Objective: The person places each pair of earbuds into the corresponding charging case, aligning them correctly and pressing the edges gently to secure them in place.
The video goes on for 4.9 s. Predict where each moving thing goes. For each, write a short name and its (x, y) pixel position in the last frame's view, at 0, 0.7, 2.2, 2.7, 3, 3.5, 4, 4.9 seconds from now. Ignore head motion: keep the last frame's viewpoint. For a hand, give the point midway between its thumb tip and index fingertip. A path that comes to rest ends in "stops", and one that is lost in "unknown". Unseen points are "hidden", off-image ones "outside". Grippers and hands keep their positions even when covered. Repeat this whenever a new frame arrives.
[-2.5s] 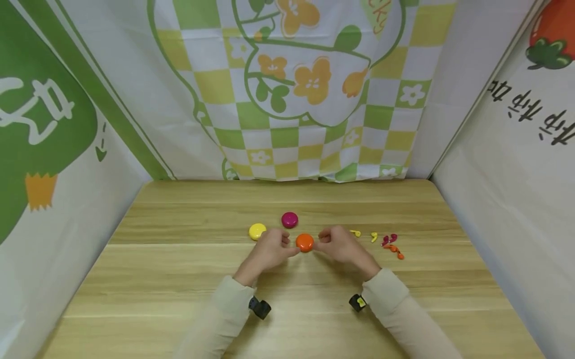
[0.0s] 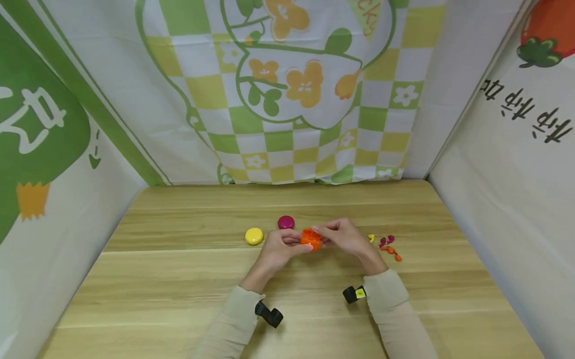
orange earbud: (397, 257) (397, 257) (397, 255) (397, 254) (398, 253) (397, 244) (384, 232) (332, 222)
right hand: (305, 230) (347, 229) (385, 258) (384, 256) (386, 256) (386, 243) (373, 232) (324, 222)

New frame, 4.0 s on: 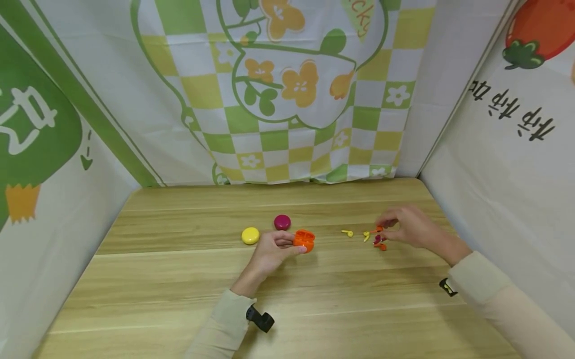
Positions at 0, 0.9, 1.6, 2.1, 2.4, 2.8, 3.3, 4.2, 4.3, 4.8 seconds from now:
orange earbud: (379, 229) (328, 220) (311, 228) (306, 234) (305, 236) hidden hidden hidden hidden hidden
right hand: (368, 229) (320, 220) (303, 230) (300, 239) (298, 240) (295, 241) (313, 227) (371, 235) (373, 238) (376, 249)

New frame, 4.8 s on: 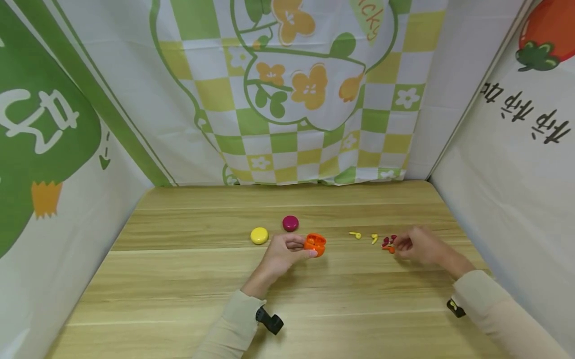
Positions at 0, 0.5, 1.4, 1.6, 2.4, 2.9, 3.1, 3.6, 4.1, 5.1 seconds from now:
orange earbud: (390, 249) (390, 249) (387, 247) (386, 241) (357, 227) (336, 226) (330, 230) (324, 238) stops
right hand: (384, 251) (381, 252) (379, 245) (377, 240) (350, 227) (331, 226) (326, 230) (320, 239) (317, 241) (318, 244)

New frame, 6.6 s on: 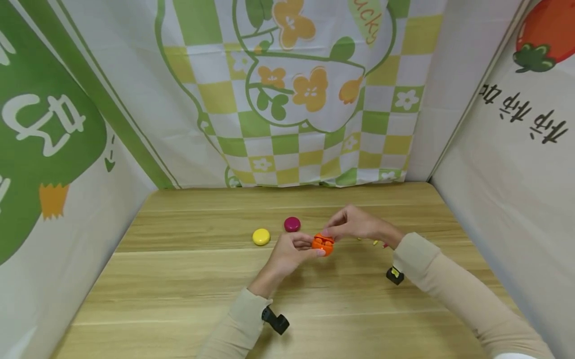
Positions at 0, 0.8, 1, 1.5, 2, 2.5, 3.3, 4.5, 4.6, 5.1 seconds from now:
magenta charging case: (292, 224) (292, 224) (292, 224) (292, 224) (292, 224) (292, 224) (292, 224) (293, 219) (294, 218) (306, 226)
left hand: (313, 245) (315, 244) (313, 242) (311, 238) (308, 239) (308, 241) (294, 236) (285, 226) (286, 222) (299, 230)
right hand: (315, 232) (314, 237) (315, 229) (317, 238) (317, 239) (318, 241) (307, 231) (290, 221) (292, 221) (301, 229)

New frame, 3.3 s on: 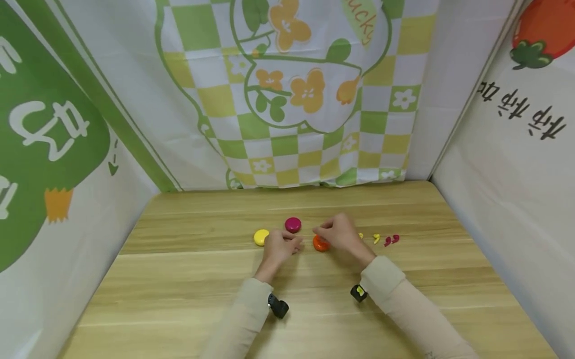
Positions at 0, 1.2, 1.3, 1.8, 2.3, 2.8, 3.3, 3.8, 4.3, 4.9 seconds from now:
magenta charging case: (293, 225) (293, 219) (294, 218) (305, 225) (311, 254) (311, 263) stops
left hand: (294, 237) (286, 226) (286, 223) (298, 230) (306, 258) (306, 266) (306, 267) stops
right hand: (307, 231) (290, 222) (292, 221) (301, 229) (307, 258) (306, 266) (309, 260) (309, 260) (310, 255) (332, 244)

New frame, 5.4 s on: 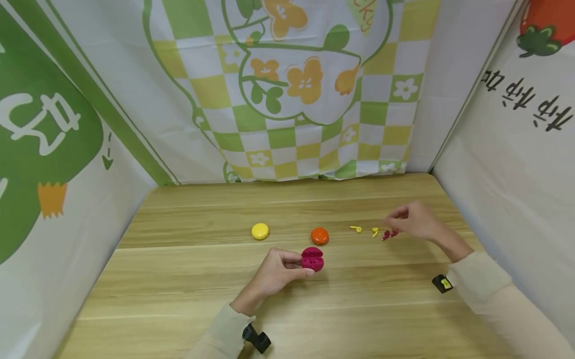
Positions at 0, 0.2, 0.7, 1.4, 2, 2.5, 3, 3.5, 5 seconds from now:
magenta earbud: (386, 235) (386, 235) (385, 236) (382, 235) (380, 231) (375, 224) (369, 216) (352, 217) (302, 251)
right hand: (373, 221) (378, 221) (378, 230) (374, 234) (374, 230) (369, 222) (361, 214) (345, 213) (300, 252)

